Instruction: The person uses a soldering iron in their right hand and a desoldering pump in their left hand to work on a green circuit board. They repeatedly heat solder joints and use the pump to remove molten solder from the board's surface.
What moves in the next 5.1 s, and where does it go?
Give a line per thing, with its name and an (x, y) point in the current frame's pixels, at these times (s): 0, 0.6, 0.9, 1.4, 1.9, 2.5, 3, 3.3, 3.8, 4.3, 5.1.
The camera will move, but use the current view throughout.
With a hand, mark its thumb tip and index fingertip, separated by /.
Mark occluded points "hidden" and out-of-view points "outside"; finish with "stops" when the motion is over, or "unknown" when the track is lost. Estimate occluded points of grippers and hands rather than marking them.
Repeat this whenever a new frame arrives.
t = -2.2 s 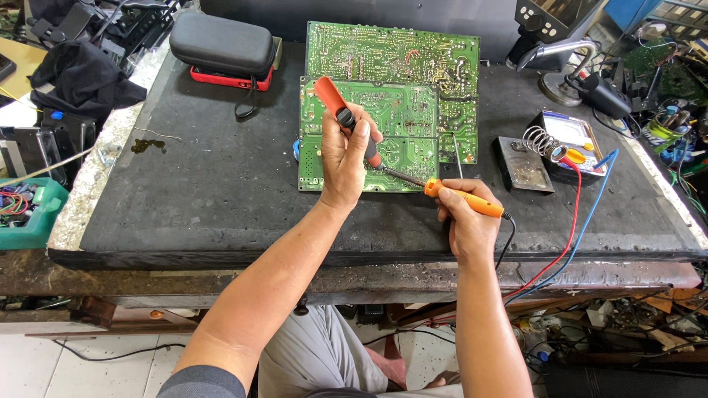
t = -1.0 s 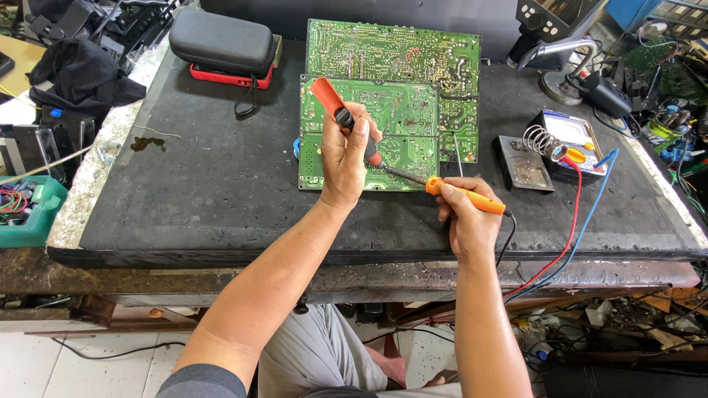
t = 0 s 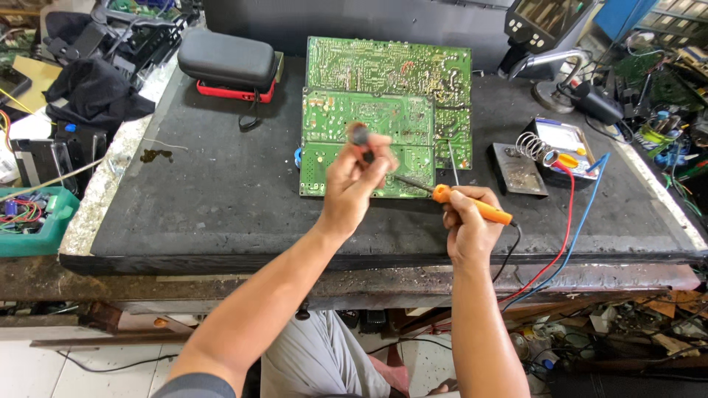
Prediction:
red and black desoldering pump: (361, 139) (350, 194) (345, 150) (353, 133) (355, 131) (356, 132) (362, 132) (366, 134) (399, 145) (359, 205) (360, 117)
left hand: (380, 162)/(389, 147) (351, 182)/(365, 192) (362, 151)/(359, 147) (369, 136)/(367, 128) (370, 134)/(368, 124) (372, 135)/(367, 119) (378, 135)/(375, 119) (382, 137)/(380, 122) (409, 165)/(412, 148) (346, 173)/(375, 211) (375, 121)/(376, 117)
right hand: (455, 191)/(457, 189) (447, 190)/(451, 187) (445, 191)/(450, 188) (442, 192)/(447, 188) (442, 193)/(447, 188) (441, 195)/(446, 189) (442, 193)/(446, 189) (442, 193)/(446, 189) (466, 194)/(470, 192) (445, 190)/(452, 188) (441, 193)/(448, 189)

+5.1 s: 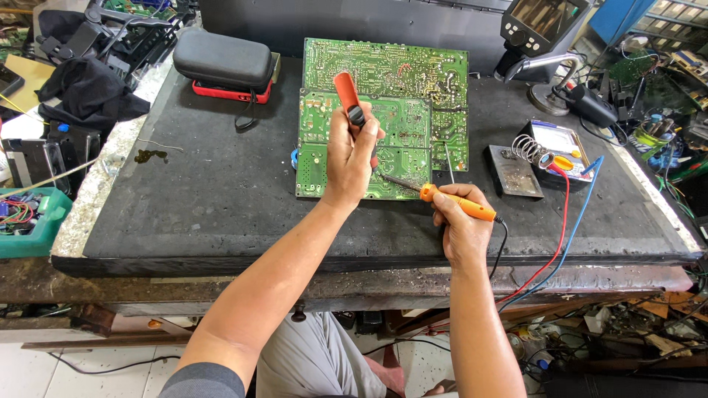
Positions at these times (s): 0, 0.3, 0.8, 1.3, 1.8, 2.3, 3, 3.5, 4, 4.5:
red and black desoldering pump: (356, 117) (354, 123) (350, 126) stops
left hand: (372, 122)/(372, 117) (370, 129)/(369, 120) (364, 130)/(364, 120) (364, 133)/(366, 123) stops

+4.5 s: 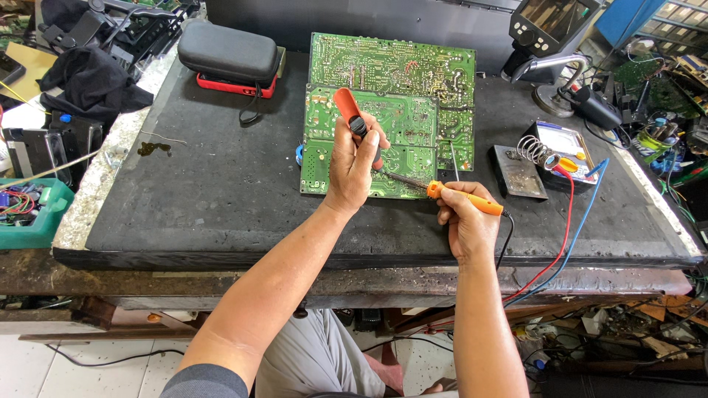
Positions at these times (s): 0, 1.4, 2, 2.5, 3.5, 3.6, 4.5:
red and black desoldering pump: (358, 127) (356, 126) (353, 128) (370, 135) (356, 198) (353, 171) (360, 131)
left hand: (373, 134)/(375, 123) (372, 132)/(370, 120) (367, 131)/(367, 127) (385, 143)/(388, 138) (351, 181)/(375, 197) (362, 168)/(371, 162) (376, 134)/(375, 129)

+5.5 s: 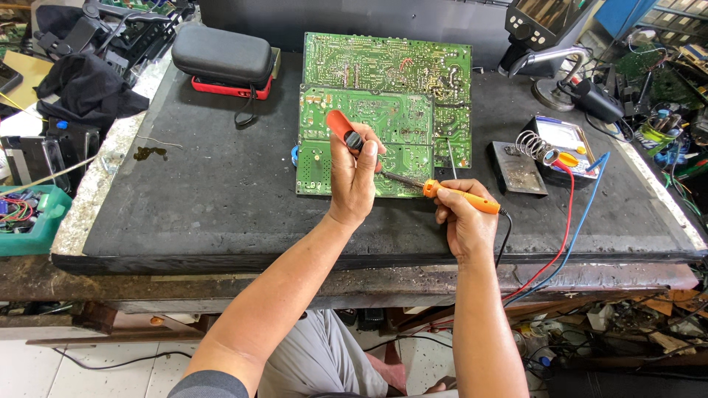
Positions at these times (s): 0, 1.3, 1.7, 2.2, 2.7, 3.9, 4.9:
orange-handled soldering iron: (438, 190) (439, 190) (440, 191) (439, 191) (439, 190) (443, 171) (436, 140)
red and black desoldering pump: (354, 142) (343, 142) (352, 124) (351, 129) (356, 132) stops
right hand: (439, 191)/(445, 185) (442, 187)/(449, 186) (443, 187)/(449, 185) (443, 187)/(449, 186) (442, 189)/(448, 185) (447, 171)/(448, 164) (440, 137)/(437, 128)

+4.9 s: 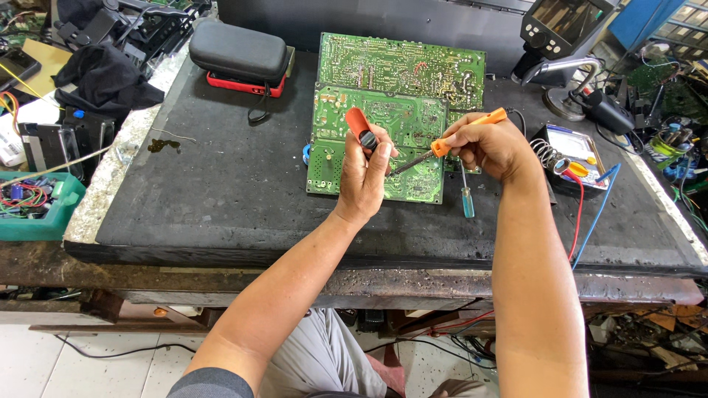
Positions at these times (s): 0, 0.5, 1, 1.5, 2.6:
orange-handled soldering iron: (446, 145) (448, 153) (450, 157) (491, 194) (437, 211)
red and black desoldering pump: (368, 139) (360, 133) (364, 137) (363, 175) (347, 198)
left hand: (384, 145)/(384, 140) (377, 135)/(379, 130) (381, 141)/(380, 134) (391, 198)/(394, 166) (352, 183)/(354, 174)
right hand: (450, 143)/(447, 134) (453, 152)/(450, 143) (455, 155)/(451, 146) (499, 194)/(508, 176) (427, 217)/(444, 209)

